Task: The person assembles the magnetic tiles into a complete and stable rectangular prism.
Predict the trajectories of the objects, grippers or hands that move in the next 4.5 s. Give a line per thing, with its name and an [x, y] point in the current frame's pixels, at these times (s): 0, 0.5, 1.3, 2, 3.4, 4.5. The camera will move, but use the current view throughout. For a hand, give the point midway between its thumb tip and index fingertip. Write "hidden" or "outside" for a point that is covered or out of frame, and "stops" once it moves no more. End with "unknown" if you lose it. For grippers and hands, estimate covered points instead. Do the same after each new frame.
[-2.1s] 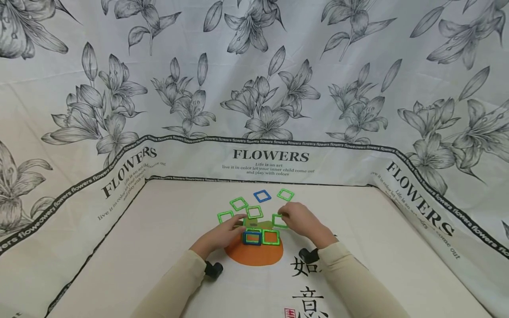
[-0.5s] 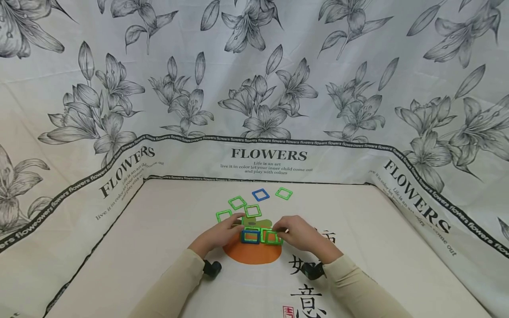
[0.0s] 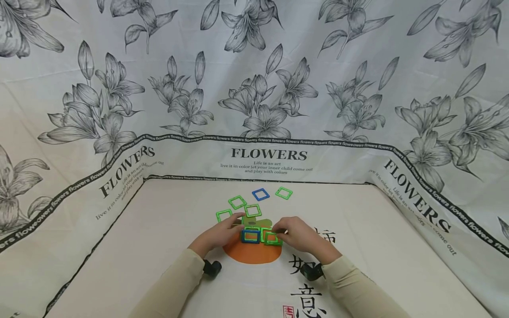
green square magnetic tile: [272, 237] [271, 237] [271, 237] [269, 237] [271, 239] [258, 244]
right hand: [281, 234] [280, 234] [278, 233] [277, 233] [278, 234] [266, 237]

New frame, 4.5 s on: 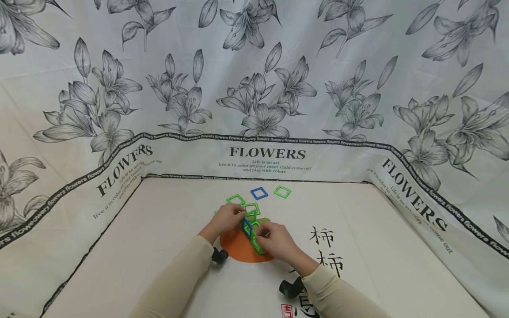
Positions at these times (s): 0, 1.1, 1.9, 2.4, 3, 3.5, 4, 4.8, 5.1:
green square magnetic tile: [257, 243] [242, 240] stops
green square magnetic tile: [282, 192] [282, 192] [282, 192] [282, 192] [281, 190] [281, 192] [282, 195] [282, 205] [282, 206]
right hand: [264, 236] [249, 229] [267, 214] [276, 204] [284, 197] [289, 197] [292, 200] [292, 208] [292, 210]

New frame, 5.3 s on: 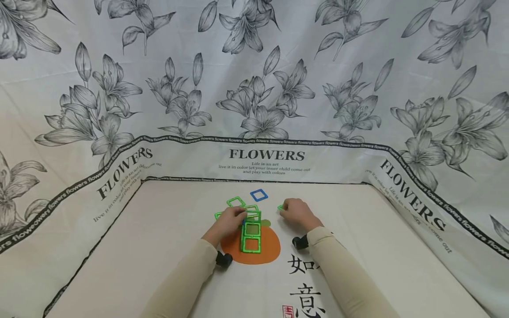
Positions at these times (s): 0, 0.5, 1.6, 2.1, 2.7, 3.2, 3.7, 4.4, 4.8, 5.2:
green square magnetic tile: [282, 208] [278, 209] [270, 222] [268, 224] [264, 225] stops
right hand: [291, 211] [286, 211] [277, 218] [274, 219] [270, 220] [269, 219] [268, 218] [268, 218] [268, 218] [270, 215]

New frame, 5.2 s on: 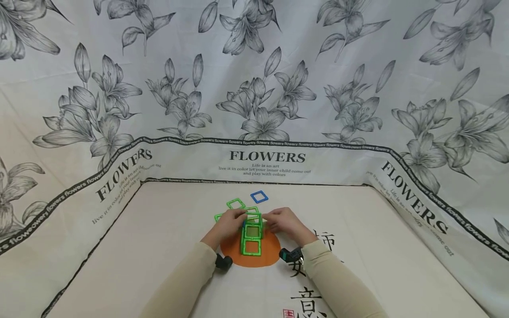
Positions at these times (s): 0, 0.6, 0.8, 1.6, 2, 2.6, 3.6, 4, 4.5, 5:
blue square magnetic tile: [259, 197] [259, 197] [259, 197] [259, 197] [261, 201] [267, 207] [272, 212] [273, 214] [273, 222] [274, 229]
right hand: [271, 217] [270, 207] [272, 205] [270, 201] [271, 204] [278, 212] [280, 214] [283, 216] [284, 220] [285, 226]

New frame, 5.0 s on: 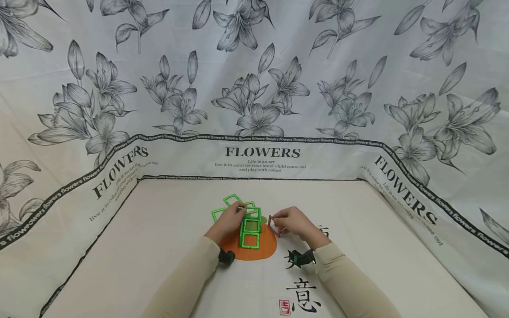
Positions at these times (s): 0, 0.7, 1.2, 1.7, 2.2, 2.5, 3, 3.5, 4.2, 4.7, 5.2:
green and blue magnetic tile assembly: [251, 229] [256, 228] [256, 229] [256, 229] [255, 229] [256, 229] [256, 228] [257, 228] [266, 223] [270, 221] [272, 220]
green square magnetic tile: [242, 237] [247, 236] [247, 237] [247, 237] [247, 237] [248, 237] [247, 235] [249, 232] [255, 220] [260, 215] [262, 212]
green square magnetic tile: [260, 220] [265, 220] [265, 220] [265, 218] [265, 218] [266, 217] [266, 220] [267, 222] [278, 223] stops
blue square magnetic tile: [270, 223] [271, 233] [267, 236] [266, 237] [266, 237] [266, 237] [266, 237] [266, 237] [266, 233] [261, 228] [262, 225]
left hand: [255, 206] [259, 206] [259, 206] [259, 206] [259, 206] [260, 205] [258, 220] [256, 242] [258, 223] [262, 210] [265, 209]
right hand: [281, 220] [280, 226] [275, 227] [271, 227] [270, 226] [272, 224] [273, 206] [265, 206] [282, 206] [292, 209] [294, 211]

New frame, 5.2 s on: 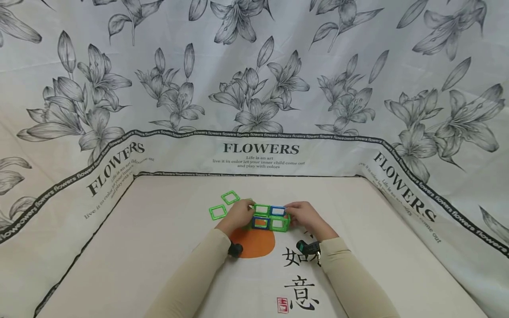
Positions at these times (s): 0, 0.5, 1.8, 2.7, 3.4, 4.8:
green square magnetic tile: [217, 212] [217, 212] [222, 212] [230, 208] [237, 210] [253, 214]
left hand: [263, 206] [254, 204] [231, 213] [239, 207] [250, 211] [262, 213]

